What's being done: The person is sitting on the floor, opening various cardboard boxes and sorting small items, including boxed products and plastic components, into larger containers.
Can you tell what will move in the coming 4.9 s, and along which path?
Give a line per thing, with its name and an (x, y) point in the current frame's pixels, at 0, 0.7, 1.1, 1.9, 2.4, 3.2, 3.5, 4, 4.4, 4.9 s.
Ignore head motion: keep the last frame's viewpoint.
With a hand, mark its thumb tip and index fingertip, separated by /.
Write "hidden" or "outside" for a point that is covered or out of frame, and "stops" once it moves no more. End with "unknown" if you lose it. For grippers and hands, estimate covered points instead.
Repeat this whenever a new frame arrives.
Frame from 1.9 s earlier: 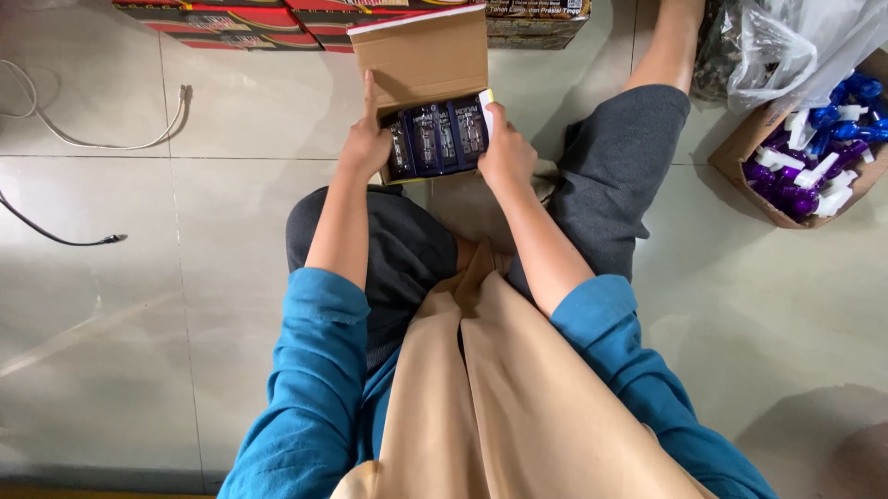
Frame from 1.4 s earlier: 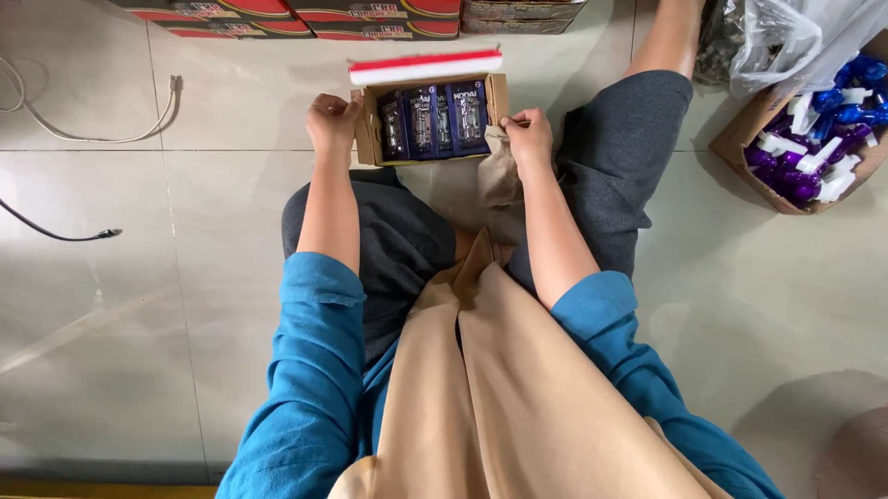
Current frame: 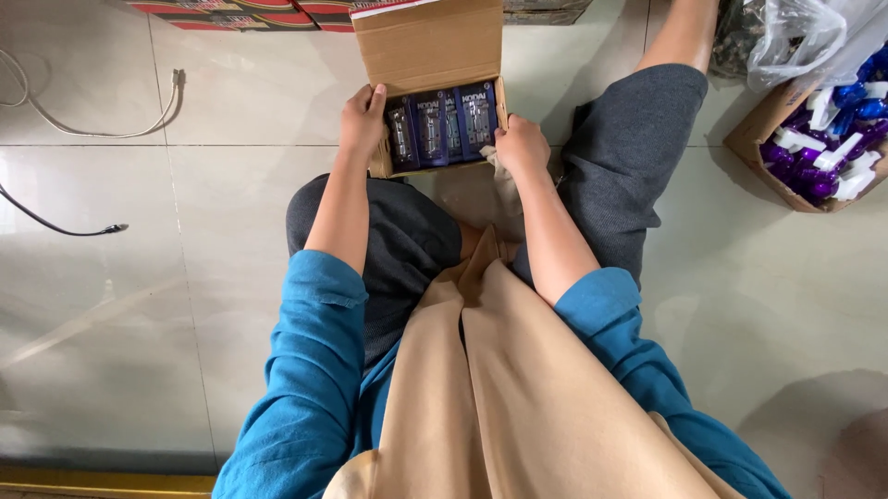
yellow and red cardboard box: (440, 118) (439, 101) (439, 106) (437, 121) (440, 137) (440, 135) (442, 125) (434, 103) (463, 103) (412, 121)
beige cloth: (505, 187) (495, 168) (505, 188) (492, 197) (509, 228) (505, 209) (503, 201) (520, 177) (554, 167) (525, 170)
bunch of bolt packets: (441, 128) (442, 109) (442, 122) hidden hidden hidden hidden hidden hidden (465, 122)
left hand: (379, 87)/(370, 111) (380, 74)/(365, 56) (374, 77)/(368, 89) (404, 151)/(385, 86) (391, 161)/(387, 114) (364, 126)/(376, 113) (387, 92)/(398, 125) (349, 96)/(336, 54) (375, 114)/(346, 62) (364, 131)/(315, 69)
right hand: (501, 127)/(508, 139) (501, 109)/(504, 99) (502, 129)/(504, 124) (507, 113)/(499, 127) (500, 120)/(498, 112) (499, 130)/(511, 105) (505, 118)/(500, 110) (518, 109)/(505, 91) (551, 97)/(540, 98) (521, 103)/(509, 105)

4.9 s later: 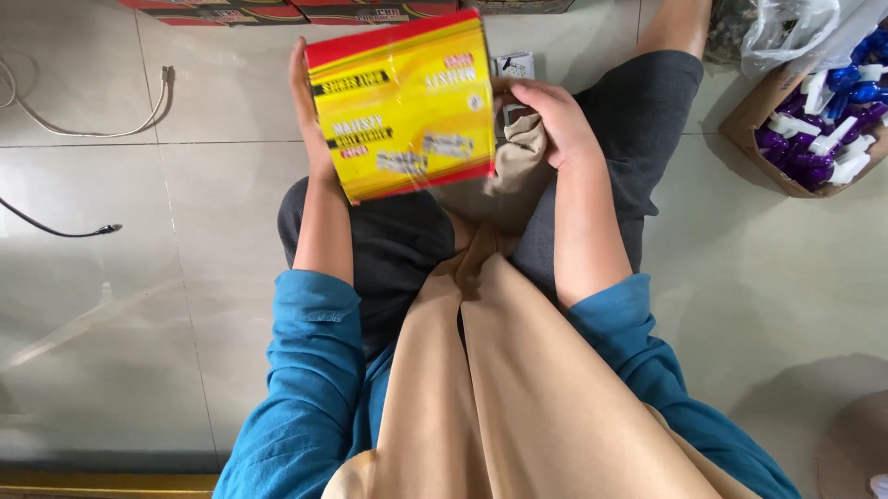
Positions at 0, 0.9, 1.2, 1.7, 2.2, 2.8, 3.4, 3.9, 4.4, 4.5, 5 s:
yellow and red cardboard box: (402, 104) (311, 91) (304, 89) (305, 89) (295, 80) (279, 84) stops
beige cloth: (519, 155) (517, 152) (515, 162) (513, 170) (521, 167) (530, 154) (480, 148) (452, 84) (508, 90) (512, 102) (449, 86)
blue and white bolt packet: hidden (373, 116) (373, 116) (373, 116) (373, 116) (373, 99) (368, 95) (431, 91) (431, 109) (429, 112) (440, 123)
left hand: (354, 118)/(303, 54) (239, 121)/(224, 123) (215, 123)/(211, 117) (313, 140)/(251, 122) (265, 130)/(251, 116) (393, 147)/(375, 96) (361, 125)/(355, 114) (430, 116)/(439, 111) (417, 103)/(442, 89) (416, 100)/(443, 89) (429, 103)/(463, 109)
right hand: (513, 86)/(501, 89) (526, 78)/(513, 76) (509, 94)/(499, 92) (495, 110)/(497, 106) (508, 102)/(505, 99) (522, 130)/(529, 89) (485, 119)/(500, 99) (438, 108)/(455, 90) (533, 61)/(539, 50) (535, 59)/(541, 39) (462, 107)/(445, 73)

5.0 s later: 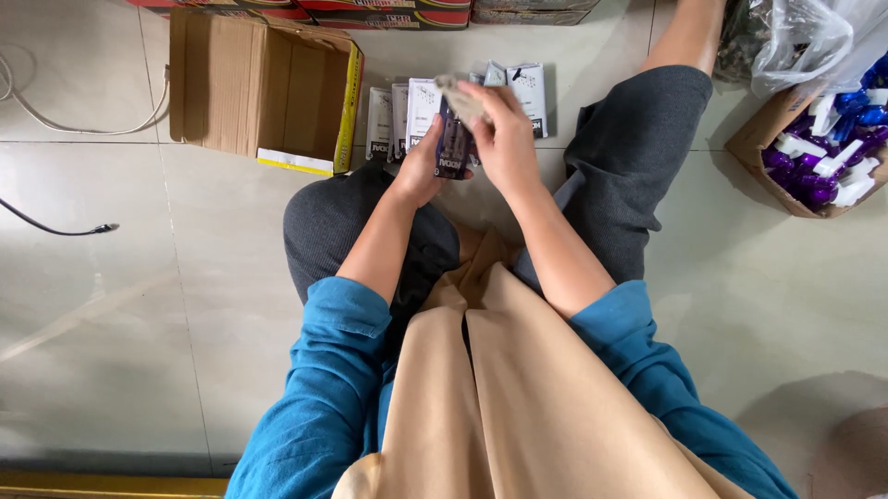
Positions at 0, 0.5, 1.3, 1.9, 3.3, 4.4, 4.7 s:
beige cloth: (463, 100) (456, 113) (461, 141) (486, 100) (494, 180) (509, 99) (490, 127)
blue and white bolt packet: (454, 139) (452, 147) (451, 133) (454, 134) (442, 100) (454, 124) (443, 114)
left hand: (441, 115)/(474, 121) (449, 117)/(455, 121) (436, 120)/(439, 127) (450, 129)/(467, 116) (405, 110)/(397, 99) (434, 126)/(434, 92) (424, 127)/(409, 86)
right hand: (475, 121)/(460, 87) (473, 129)/(458, 121) (459, 148)/(447, 142) (504, 109)/(478, 98) (475, 112)/(478, 86) (479, 111)/(464, 88) (445, 142)/(430, 136)

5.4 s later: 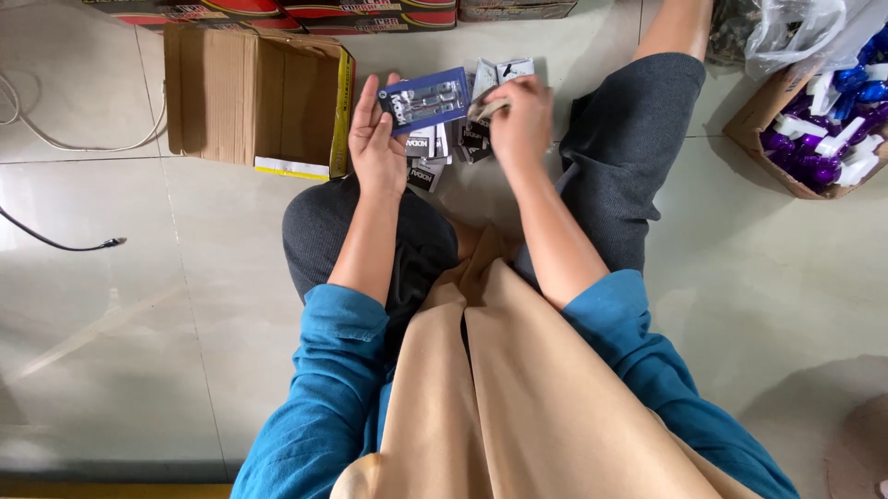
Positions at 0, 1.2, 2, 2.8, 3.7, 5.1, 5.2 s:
beige cloth: (488, 107) (488, 129) (465, 112) (455, 144) (462, 194) (414, 172) (413, 174)
blue and white bolt packet: (425, 101) (432, 135) (427, 151) (419, 127) (378, 122) (307, 74) (302, 72)
left hand: (391, 113)/(375, 79) (423, 116)/(432, 81) (399, 110)/(439, 113) (410, 114)/(420, 98) (353, 104)/(362, 98) (313, 95)/(316, 94) (312, 96)/(315, 94)
right hand: (499, 104)/(488, 100) (492, 106)/(491, 83) (439, 124)/(425, 127) (444, 158)/(422, 159) (436, 138)/(441, 132) (399, 108)/(396, 94) (397, 108)/(396, 95)

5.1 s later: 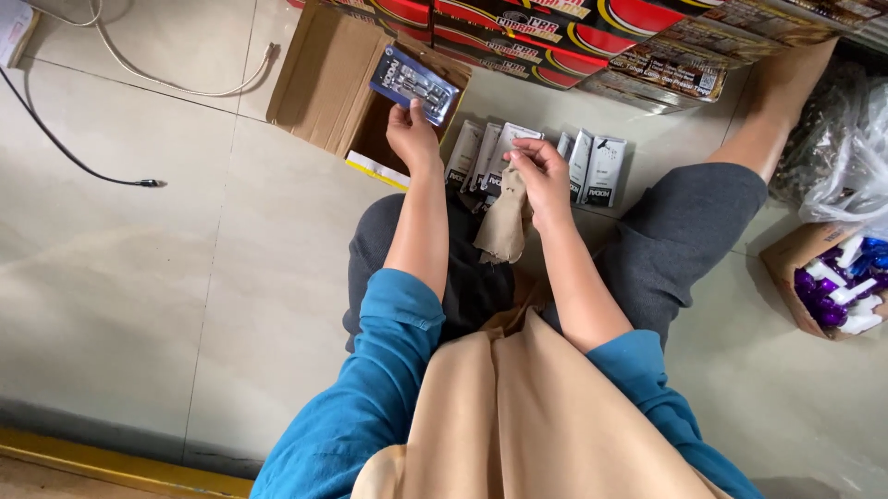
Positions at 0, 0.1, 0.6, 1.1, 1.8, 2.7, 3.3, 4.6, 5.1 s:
beige cloth: (504, 215) (502, 216) (498, 219) (496, 219) (487, 215) (472, 195) (508, 211) (518, 209) (564, 243)
blue and white bolt packet: (415, 85) (412, 82) (410, 75) (402, 69) (421, 82) (405, 83) (436, 86) stops
left hand: (412, 105)/(415, 105) (412, 106)/(415, 106) (406, 93)/(379, 46) (388, 83)/(379, 39) (391, 82)/(379, 63) (375, 74)/(380, 78) (403, 77)/(407, 79) (437, 108)/(413, 106) (496, 156)/(497, 132)
right hand: (511, 153)/(513, 140) (510, 152)/(513, 141) (511, 157)/(511, 149) (511, 157)/(511, 148) (477, 151)/(480, 124) (468, 130)/(463, 126) (498, 150)/(487, 148) (509, 150)/(502, 143) (550, 234)/(561, 177)

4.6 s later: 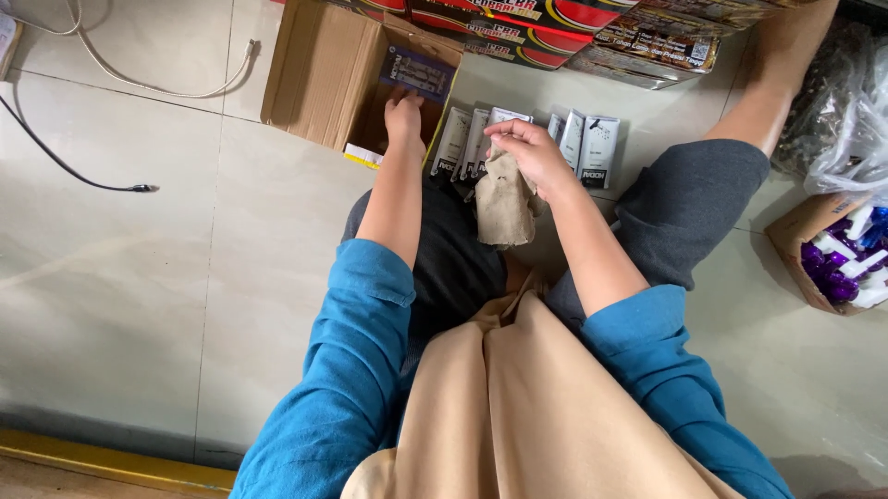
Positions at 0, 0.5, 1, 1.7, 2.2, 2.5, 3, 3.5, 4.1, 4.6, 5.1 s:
beige cloth: (505, 198) (553, 230) (541, 214) (545, 178) (539, 147) (534, 134) (515, 128) (519, 123) (534, 172) (496, 167) (480, 199)
blue and white bolt packet: (451, 141) (451, 141) (499, 138) (492, 159) (498, 160) (503, 154) (499, 156) (499, 154) (500, 155) (498, 146) (488, 141)
left hand: (420, 99)/(397, 98) (482, 145)/(482, 120) (506, 157)/(476, 107) (493, 157)/(497, 133) (501, 161)/(508, 136) (503, 152)/(508, 137) (504, 152)/(507, 139) (501, 149)/(505, 130) (494, 144)/(497, 116) (476, 127)/(469, 123) (457, 109)/(467, 110)
right hand: (493, 138)/(486, 131) (537, 222)/(547, 162) (534, 208)/(552, 166) (557, 157)/(549, 122) (548, 139)/(539, 119) (539, 144)/(527, 125) (523, 148)/(508, 124) (540, 137)/(521, 116) (555, 152)/(545, 139) (507, 159)/(494, 153) (490, 189)/(471, 193)

